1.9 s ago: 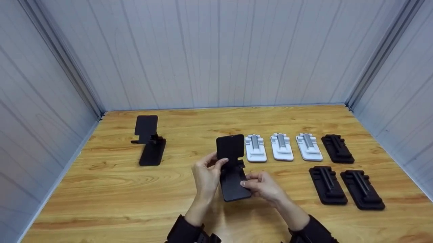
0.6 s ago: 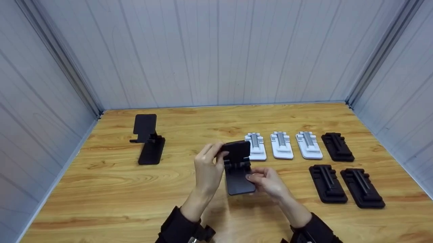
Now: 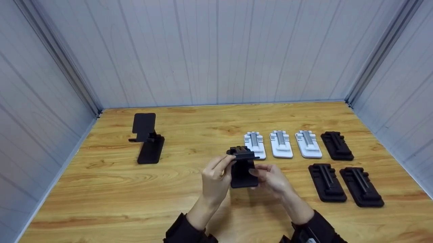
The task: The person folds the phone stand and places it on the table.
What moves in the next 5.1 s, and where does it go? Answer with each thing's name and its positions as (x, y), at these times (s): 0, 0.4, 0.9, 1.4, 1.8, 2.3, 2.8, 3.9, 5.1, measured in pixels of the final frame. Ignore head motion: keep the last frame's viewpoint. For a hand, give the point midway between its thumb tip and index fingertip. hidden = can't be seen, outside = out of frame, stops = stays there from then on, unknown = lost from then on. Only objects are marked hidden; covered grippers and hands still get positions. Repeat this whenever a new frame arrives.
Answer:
black folding phone stand: (243, 167) (242, 168) (243, 168) (243, 165) (246, 164) (251, 159) (249, 160) (281, 176) (293, 180)
left hand: (232, 156) (231, 161) (233, 170) (234, 170) (238, 171) (239, 163) (239, 169) (191, 153) (131, 131)
right hand: (245, 170) (245, 170) (246, 170) (249, 162) (253, 162) (258, 160) (253, 160) (288, 174) (302, 177)

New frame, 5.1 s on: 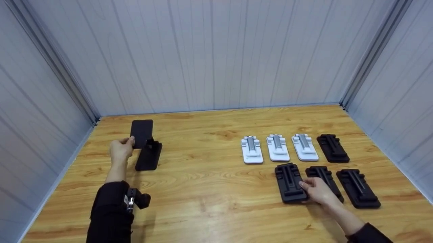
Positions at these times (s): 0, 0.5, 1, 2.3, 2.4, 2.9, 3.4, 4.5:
black folding phone stand: (146, 144) (148, 146) (163, 139) (231, 151) (232, 152) (228, 154) stops
left hand: (128, 137) (135, 139) (149, 132) (219, 144) (220, 145) (221, 146) (219, 143) (217, 139)

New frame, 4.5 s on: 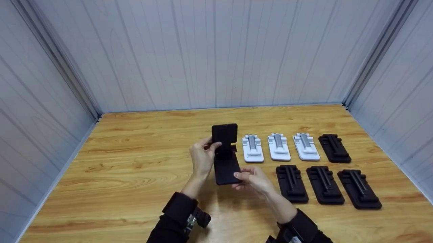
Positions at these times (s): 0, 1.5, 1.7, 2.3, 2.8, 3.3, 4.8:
black folding phone stand: (226, 154) (234, 159) (239, 157) (243, 151) (242, 151) (244, 154) (246, 154)
left hand: (218, 137) (226, 143) (230, 148) (235, 158) (235, 159) (236, 163) (235, 164)
right hand: (230, 174) (237, 167) (240, 163) (245, 157) (247, 152) (248, 153) (252, 155)

